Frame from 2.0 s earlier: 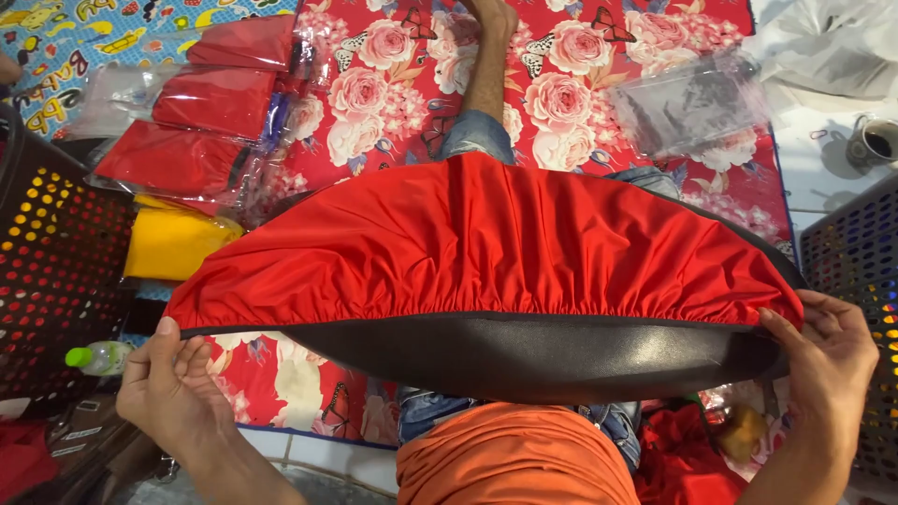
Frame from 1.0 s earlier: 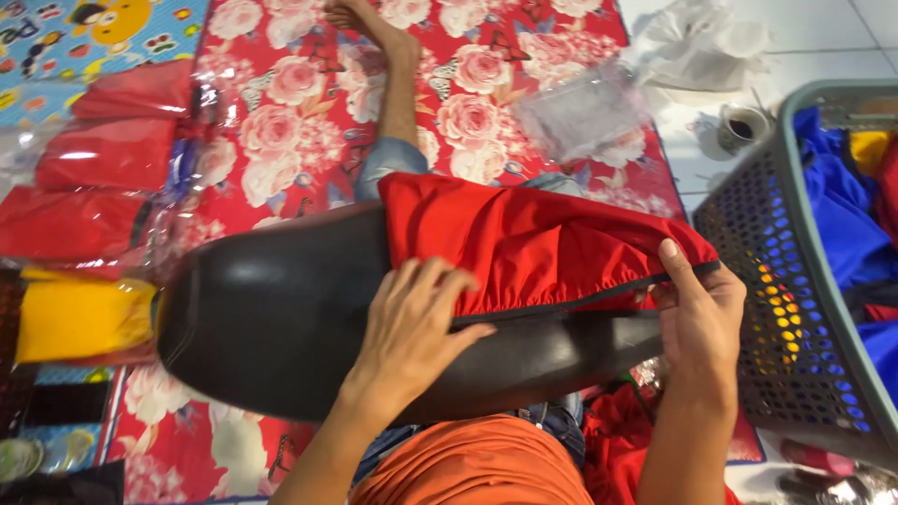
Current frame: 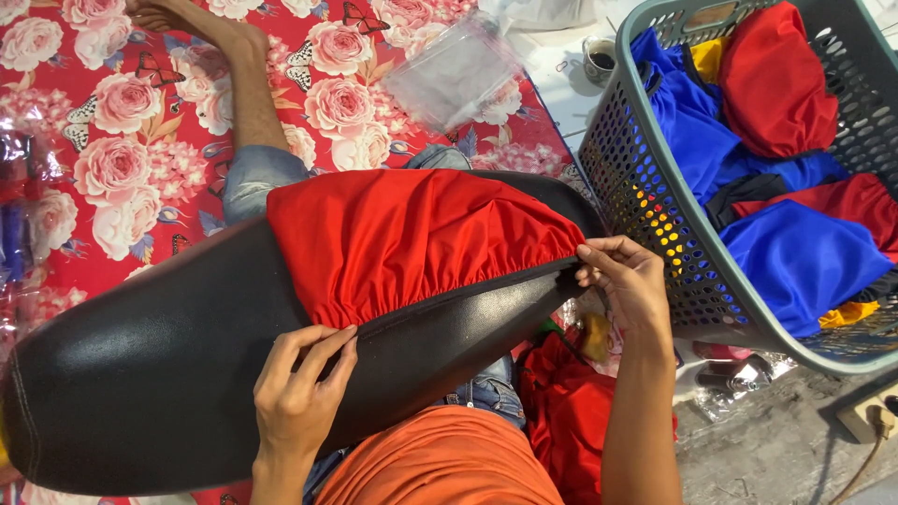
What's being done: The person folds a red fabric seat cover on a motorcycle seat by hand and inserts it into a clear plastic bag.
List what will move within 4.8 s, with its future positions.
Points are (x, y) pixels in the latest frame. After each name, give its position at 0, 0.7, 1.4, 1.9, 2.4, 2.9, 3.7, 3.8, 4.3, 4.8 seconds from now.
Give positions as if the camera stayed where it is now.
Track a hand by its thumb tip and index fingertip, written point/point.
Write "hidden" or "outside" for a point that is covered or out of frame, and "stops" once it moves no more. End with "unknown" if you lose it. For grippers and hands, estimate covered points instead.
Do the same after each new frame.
red fabric seat cover: (414, 238) (418, 243) (437, 262) (418, 265) (419, 262) (429, 256) (332, 273) (348, 281) (315, 302) (348, 335)
left hand: (350, 332)/(347, 328) (341, 342)/(337, 331) (257, 290)/(249, 268) (256, 231)/(268, 221) (256, 227)/(237, 237) (213, 261)/(201, 293) (151, 260)/(147, 242) (157, 302)/(162, 266) (340, 421)/(355, 411) (348, 490)/(342, 489)
right hand: (580, 251)/(585, 247) (567, 255)/(578, 242) (577, 268)/(591, 257) (576, 268)/(589, 254) (577, 268)/(590, 254) (578, 273)/(588, 261) (442, 394)/(461, 382) (431, 409)/(452, 393) (408, 473)/(437, 445) (424, 504)/(399, 458)

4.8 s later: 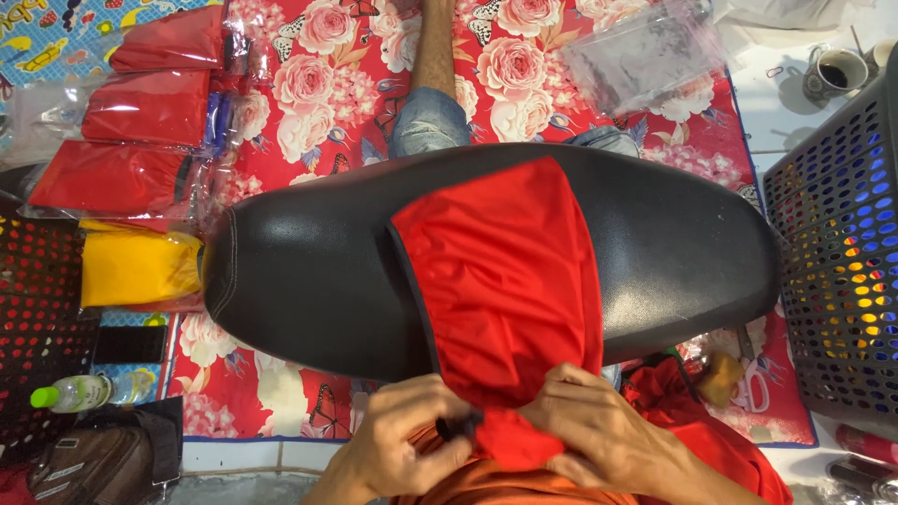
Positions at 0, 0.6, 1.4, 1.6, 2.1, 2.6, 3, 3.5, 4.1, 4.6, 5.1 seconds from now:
red fabric seat cover: (505, 288) (503, 275) (508, 270) (505, 265) (504, 252) (500, 258) (503, 267) (509, 270) (509, 261) (507, 277) (508, 280)
left hand: (473, 426)/(469, 423) (464, 304)/(456, 322) (480, 302)/(461, 296) (508, 306)/(480, 275) (522, 336)/(515, 271) (529, 337)/(510, 270) (535, 336)/(507, 284) (532, 338)/(515, 273) (533, 338)/(511, 269) (466, 381)/(499, 351) (476, 382)/(465, 348)
right hand: (546, 470)/(517, 418) (533, 310)/(532, 306) (541, 298)/(542, 296) (538, 300)/(541, 295) (526, 329)/(518, 288) (527, 283)/(527, 251) (463, 274)/(436, 231) (485, 235)/(481, 181) (514, 375)/(520, 326) (553, 384)/(540, 354) (570, 386)/(555, 352)

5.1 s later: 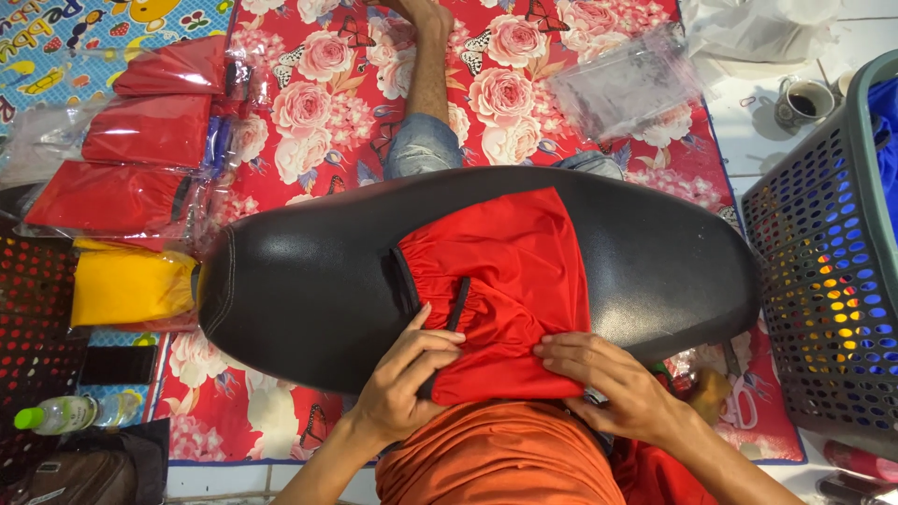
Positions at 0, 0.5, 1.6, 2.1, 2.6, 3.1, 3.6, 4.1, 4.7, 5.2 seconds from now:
red fabric seat cover: (498, 295) (508, 273) (499, 268) (505, 263) (502, 260) (506, 266) (506, 265) (488, 264) stops
left hand: (468, 394)/(457, 361) (450, 250)/(437, 259) (449, 237)/(422, 242) (527, 316)/(498, 234) (519, 321)/(497, 243) (526, 325)/(500, 244) (527, 324)/(500, 246) (506, 298)/(468, 235) (469, 293)/(434, 245) (455, 294)/(434, 248)
right hand: (559, 398)/(544, 364) (583, 229)/(572, 256) (550, 200)/(558, 231) (559, 204)/(568, 231) (494, 262)/(488, 237) (508, 258)/(516, 210) (506, 239)/(504, 196) (488, 261)/(483, 219) stops

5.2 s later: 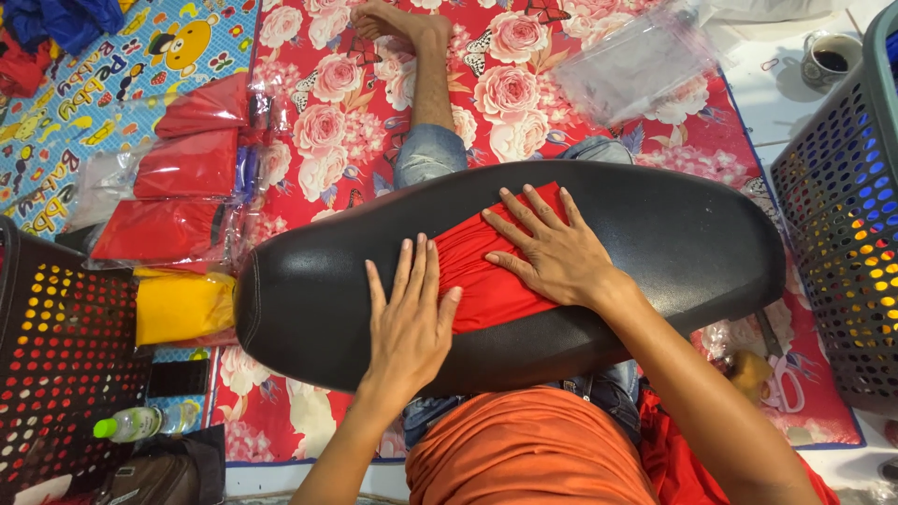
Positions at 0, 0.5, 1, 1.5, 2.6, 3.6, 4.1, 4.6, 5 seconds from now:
red fabric seat cover: (488, 262) (494, 264) (515, 259) (498, 211) (498, 247) (505, 256) stops
left hand: (458, 289)/(436, 247) (449, 265)/(410, 253) (456, 280)/(431, 253) (546, 286)/(564, 276) (504, 321)/(500, 285) (460, 192)/(451, 192) (545, 178)/(527, 170) (534, 167)/(513, 165) (546, 171)/(519, 163)
right hand: (485, 256)/(482, 213) (489, 255)/(491, 207) (490, 292)/(513, 259) (588, 229)/(558, 274) (547, 316)/(529, 284) (510, 324)/(506, 268) stops

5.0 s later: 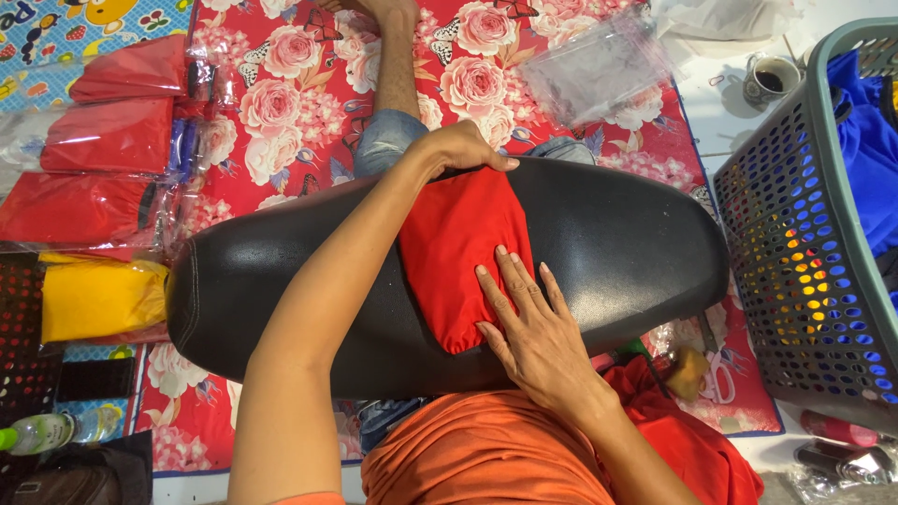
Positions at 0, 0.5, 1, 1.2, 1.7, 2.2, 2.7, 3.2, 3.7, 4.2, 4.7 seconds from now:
left hand: (513, 169)/(485, 158) (507, 171)/(448, 155) (485, 161)/(431, 183) (471, 157)/(424, 180) (386, 128)/(372, 133) (341, 187)/(341, 174) (340, 183)/(330, 168) (343, 175)/(330, 172) (341, 159)/(337, 144) (337, 175)/(336, 168) (337, 178)/(335, 171)
right hand: (480, 326)/(477, 268) (477, 326)/(476, 269) (473, 324)/(472, 267) (474, 324)/(471, 267) (618, 97)/(617, 90) (568, 119)/(582, 82) (585, 109)/(580, 106) (597, 94)/(601, 80) (568, 113)/(575, 72) (586, 117)/(592, 92) (589, 121)/(601, 100)

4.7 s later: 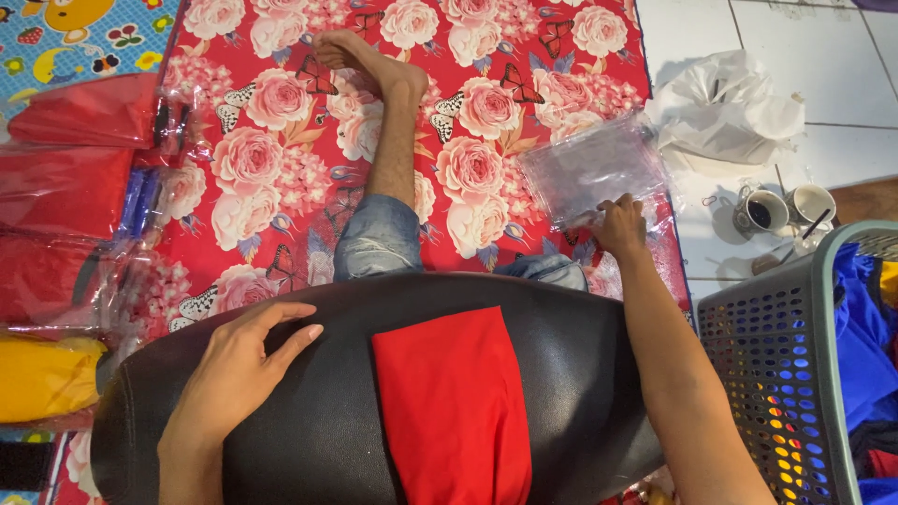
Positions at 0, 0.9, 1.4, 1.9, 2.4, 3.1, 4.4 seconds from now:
red fabric seat cover: (453, 407) (453, 407) (453, 407) (453, 407) (453, 407) (453, 407) (541, 448)
clear plastic bag: (595, 174) (587, 182) (342, 263) (299, 399) (283, 451) (300, 432) (307, 442)
left hand: (315, 332)/(313, 313) (306, 331)/(308, 314) (265, 338)/(321, 297) (160, 423)/(222, 361) outside outside outside
right hand: (587, 225)/(601, 205) (576, 192)/(577, 193) (292, 445)/(281, 375) outside outside outside/(468, 504) outside

